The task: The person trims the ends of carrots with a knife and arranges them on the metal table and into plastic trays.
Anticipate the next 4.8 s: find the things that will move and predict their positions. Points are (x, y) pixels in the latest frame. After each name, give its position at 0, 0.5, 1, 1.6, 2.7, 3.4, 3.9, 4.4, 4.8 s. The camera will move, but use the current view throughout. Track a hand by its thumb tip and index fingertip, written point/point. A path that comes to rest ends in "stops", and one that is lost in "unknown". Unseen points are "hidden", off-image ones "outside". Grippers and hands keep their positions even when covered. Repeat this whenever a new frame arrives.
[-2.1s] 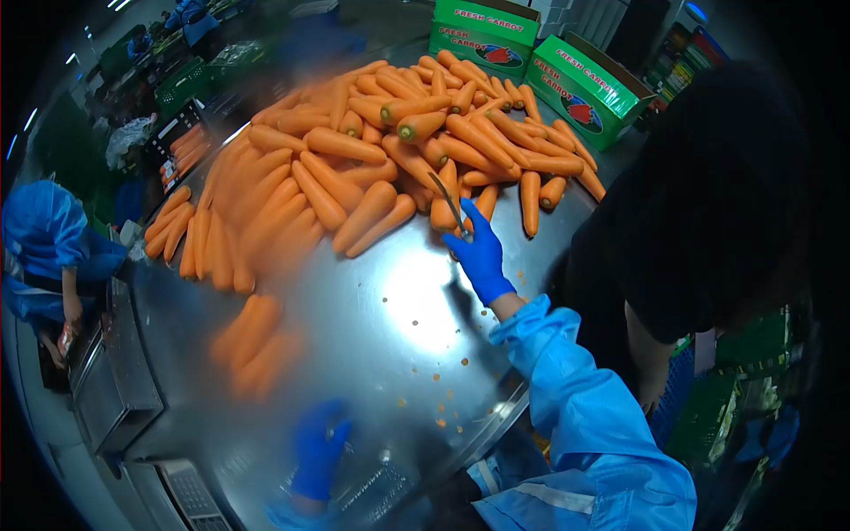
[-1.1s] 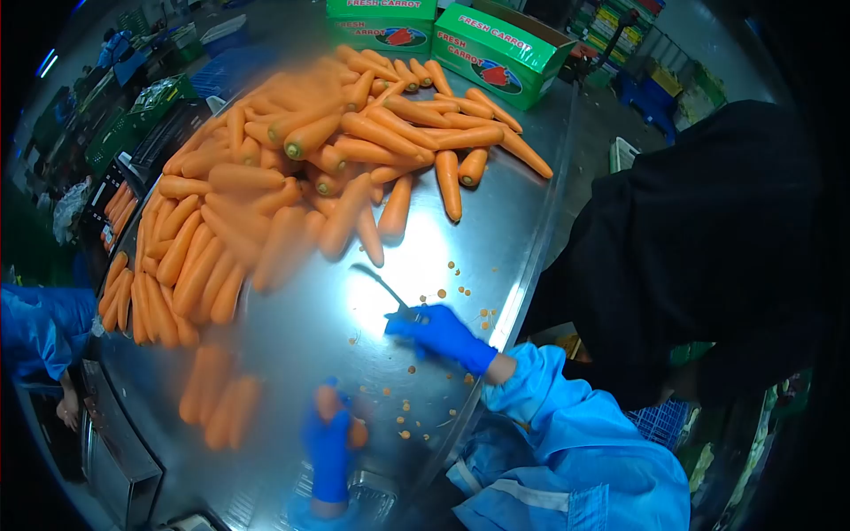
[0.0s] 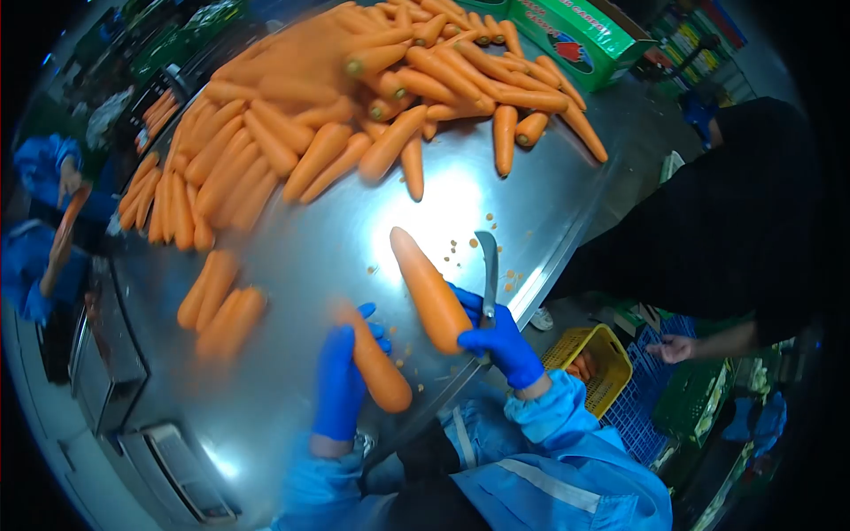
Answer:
curved knife: (490, 276) (439, 453) (399, 485) (449, 425) (389, 442) (219, 403) (251, 391) hidden hidden
carrot: (375, 361) (352, 378) (359, 446) (374, 454) (325, 444) (223, 442) (221, 421) (228, 412) (220, 418)
carrot: (430, 289) (375, 423) (369, 457) (380, 465) (301, 443) (197, 406) (220, 407) (209, 423) (209, 423)
left hand: (342, 325)/(365, 310) (387, 417)/(358, 363) (398, 465)/(347, 426) (409, 482)/(369, 435) (255, 454)/(279, 398) (203, 430)/(185, 411) (226, 437)/(200, 408) (240, 430)/(213, 410) (229, 431)/(208, 413)
right hand: (458, 333)/(448, 288) (409, 470)/(411, 425) (429, 472)/(445, 461) (469, 423)/(474, 421) (372, 484)/(370, 420) (226, 440)/(236, 423) (262, 426)/(262, 407) (260, 450)/(257, 433) (268, 448)/(264, 427)

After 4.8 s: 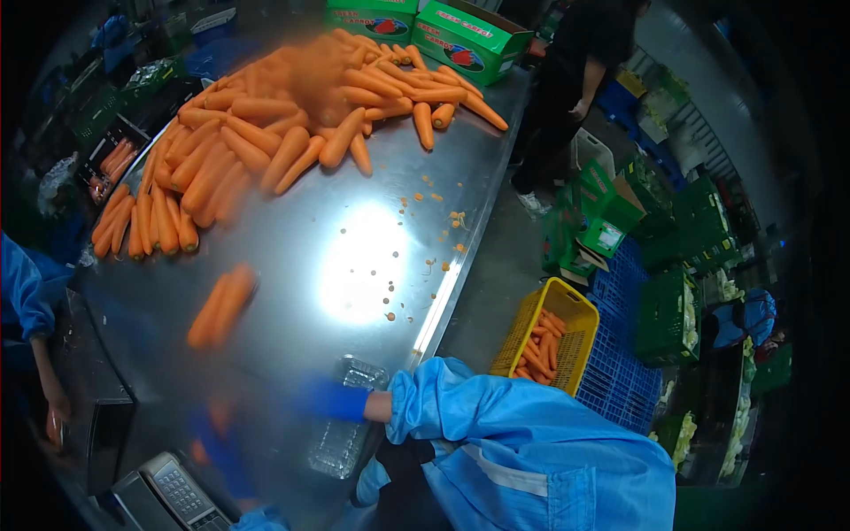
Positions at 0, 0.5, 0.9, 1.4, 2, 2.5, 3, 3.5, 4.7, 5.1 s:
curved knife: hidden hidden (597, 297) (561, 295) (526, 293) (519, 276) (404, 321) (397, 274) (238, 380) (279, 341)
carrot: (219, 414) (353, 326) (555, 283) (574, 335) hidden hidden hidden hidden hidden hidden
carrot: (201, 450) (201, 450) (201, 450) (201, 450) (201, 450) (201, 450) (201, 450) (201, 450) (205, 410) (140, 373)
carrot: (360, 153) (360, 153) (360, 153) (360, 153) (348, 141) (346, 237) (379, 322) (328, 370) (220, 404) (152, 357)
clear plastic tray: hidden hidden hidden hidden hidden hidden (243, 431) (243, 431) (215, 415) (151, 368)
left hand: (231, 427)/(205, 411) (352, 365)/(330, 323) (344, 270)/(336, 252) (337, 181)/(328, 175) (347, 156)/(338, 162) (318, 186)/(321, 184) (404, 329)/(383, 304) (296, 346)/(308, 326) (226, 427)/(196, 413) (172, 352)/(141, 344)
right hand: (279, 406)/(270, 390) (358, 327)/(348, 293) (584, 291)/(576, 303) (592, 330)/(592, 333) (523, 309)/(520, 309) (511, 295)/(508, 289) (438, 317)/(428, 298) (404, 312)/(394, 309) (254, 408)/(254, 398) (289, 373)/(285, 368)

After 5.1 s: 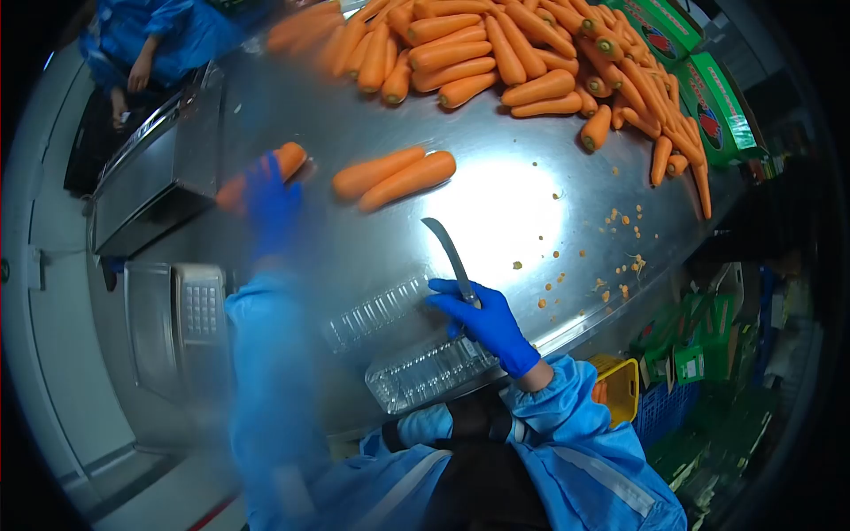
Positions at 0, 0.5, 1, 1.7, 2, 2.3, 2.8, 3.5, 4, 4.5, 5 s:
curved knife: (454, 262) (505, 270) (504, 285) (578, 290) (603, 278) (606, 284) (612, 295) (621, 315) (576, 363) (599, 351) (633, 296)
carrot: (247, 179) (247, 157) stops
clear tray with two carrots: (394, 177) (381, 188) (282, 177) stops
pair of carrots: hidden hidden hidden hidden hidden hidden (537, 38) (638, 254) (610, 342) (627, 364) (631, 362)
carrot: (538, 89) (538, 89) (538, 89) (538, 89) (538, 89) (538, 89) (534, 107) (555, 145) stops
clear plastic tray: (266, 183) (258, 161) stops
left hand: (306, 185)/(275, 156) (385, 216)/(370, 167) (367, 290)/(363, 265) (421, 166)/(412, 147) (497, 68)/(478, 58) (529, 39)/(504, 32) (535, 54)/(508, 28) (597, 275)/(598, 251) (562, 363)/(578, 298) (571, 388)/(602, 321) (593, 358)/(585, 277)
right hand: (443, 300)/(436, 288) (494, 306)/(485, 290) (493, 321)/(487, 305) (566, 317)/(561, 304) (596, 299)/(591, 290) (599, 312)/(590, 296) (574, 341)/(560, 327) (610, 312)/(614, 297) (601, 348)/(606, 339) (614, 361)/(628, 337) (623, 321)/(617, 315)

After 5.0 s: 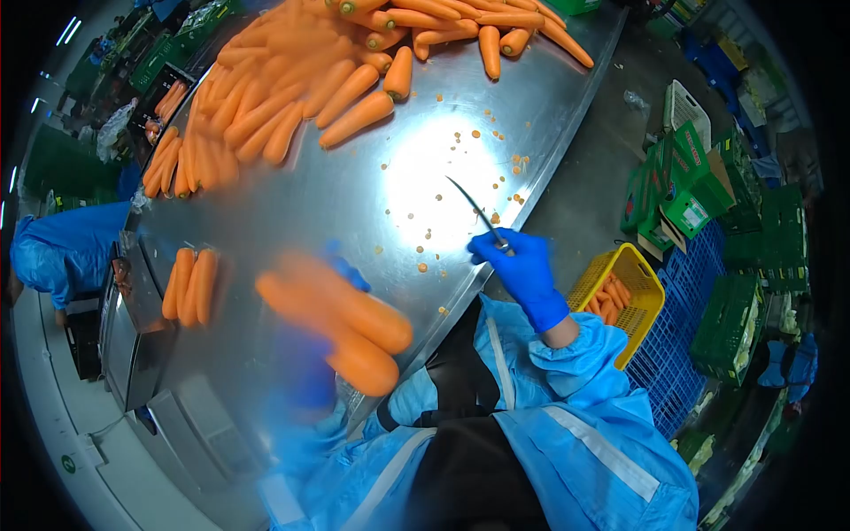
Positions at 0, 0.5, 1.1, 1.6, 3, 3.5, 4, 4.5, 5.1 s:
curved knife: (478, 212) (369, 314) (261, 278) (288, 262) (377, 265) (399, 280) (411, 271) (422, 261) (422, 201)
pair of carrots: (339, 325) (302, 313) (248, 319) (262, 318) (196, 274) stops
clear plastic tray: hidden hidden hidden (268, 334) (198, 278) stops
clear plastic tray: hidden hidden (312, 372) (312, 372) (348, 362) (354, 363) (357, 359) (311, 325) hidden
left hand: (336, 329)/(334, 251) (252, 320)/(276, 268) (240, 315)/(233, 307) (288, 331)/(242, 309) (341, 359)/(328, 345) (334, 362)/(326, 343) (326, 361)/(321, 346) (283, 346)/(275, 333) (264, 308)/(251, 292)
right hand: (479, 245)/(473, 242) (339, 334)/(328, 261) (257, 312)/(266, 294) (295, 295)/(296, 289) (383, 303)/(380, 290) (403, 322)/(398, 304) (417, 311)/(411, 296) (424, 299)/(419, 284) (427, 227)/(425, 215)

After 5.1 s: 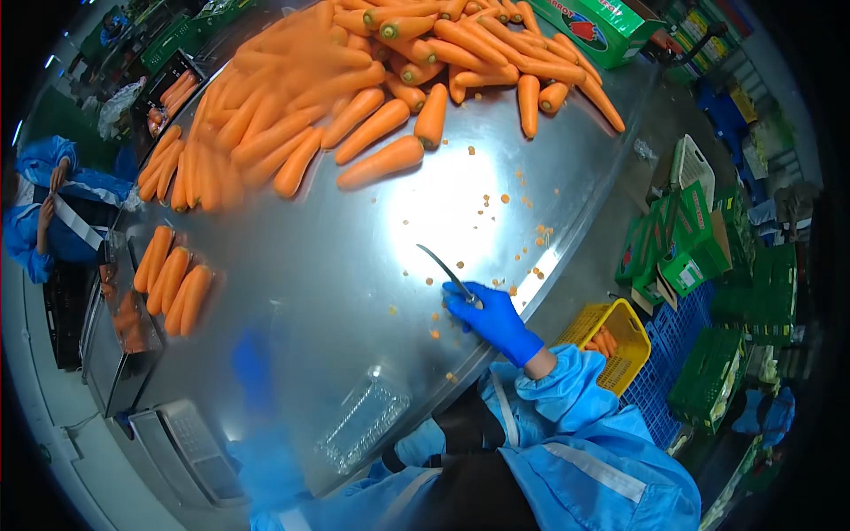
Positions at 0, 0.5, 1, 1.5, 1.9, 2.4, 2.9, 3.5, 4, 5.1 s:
curved knife: (449, 275) (386, 155) (458, 218) (471, 324) (514, 359) (470, 426) (478, 406) (498, 412) (488, 342) (289, 310)
carrot: (381, 163) (376, 166) (418, 237) (408, 317) (418, 371) (445, 408) (457, 421) (455, 412) (386, 367) (288, 371)
carrot: (297, 162) (298, 162) (321, 230) (354, 276) (404, 340) (435, 385) (452, 393) (437, 381) (350, 394) (247, 396)
left hand: (263, 350)/(250, 333) (291, 189)/(271, 168) (311, 241)/(311, 228) (402, 325)/(386, 291) (452, 391)/(406, 337) (467, 425)/(436, 368) (481, 435)/(455, 373) (460, 419)/(442, 362) (328, 374)/(374, 330) (224, 393)/(237, 368)
right hand: (452, 305)/(449, 287) (412, 163)/(394, 128) (443, 256)/(443, 247) (443, 374)/(457, 316) (494, 393)/(498, 364) (509, 407)/(509, 399) (508, 399)/(510, 386) (500, 422)/(494, 397) (499, 357)/(508, 324) (289, 362)/(297, 341)

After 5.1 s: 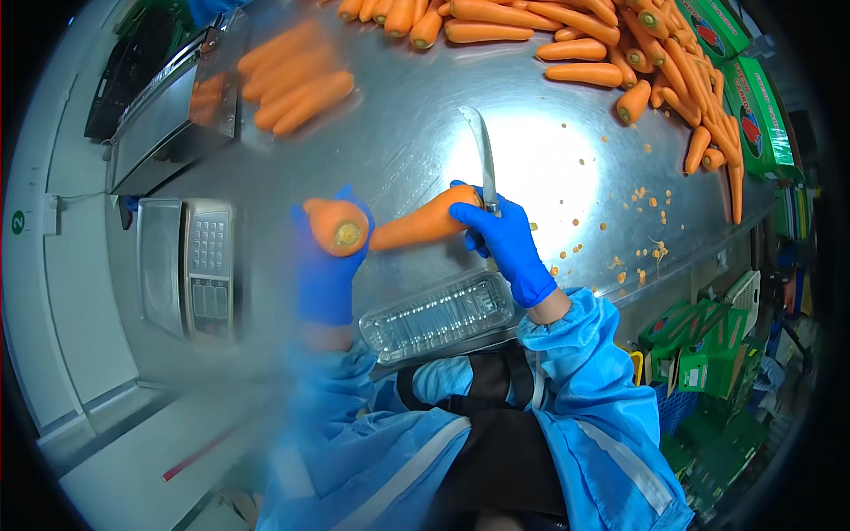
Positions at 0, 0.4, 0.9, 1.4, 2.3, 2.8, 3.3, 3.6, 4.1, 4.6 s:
curved knife: (485, 159) (449, 150) (455, 151) (561, 222) (533, 280) (556, 307) (565, 297) (570, 284) (554, 259) (628, 196)
carrot: (428, 220) (411, 213) (409, 189) (328, 138) (304, 129) stops
carrot: (336, 226) (346, 196) (383, 185) (300, 134) (285, 117) stops
clear plastic tray: hidden hidden (392, 208) (316, 138) (295, 127) stops
clear plastic tray: (436, 316) (436, 316) (436, 316) (436, 316) (445, 322) (464, 324) (462, 319) (464, 302) (442, 265) hidden
left hand: (312, 208)/(334, 191) (358, 197)/(340, 184) (416, 225)/(377, 173) (340, 162)/(323, 120) (428, 308)/(429, 286) (430, 313)/(438, 293) (423, 309)/(435, 290) (421, 293)/(429, 276) (412, 228)/(420, 207) (397, 182)/(401, 154)
right hand: (454, 210)/(457, 196) (428, 187)/(437, 186) (446, 192)/(442, 181) (532, 255)/(523, 247) (513, 316)/(508, 301) (530, 341)/(526, 322) (540, 331)/(536, 313) (545, 318)/(540, 298) (538, 296)/(529, 278) (614, 216)/(610, 207)

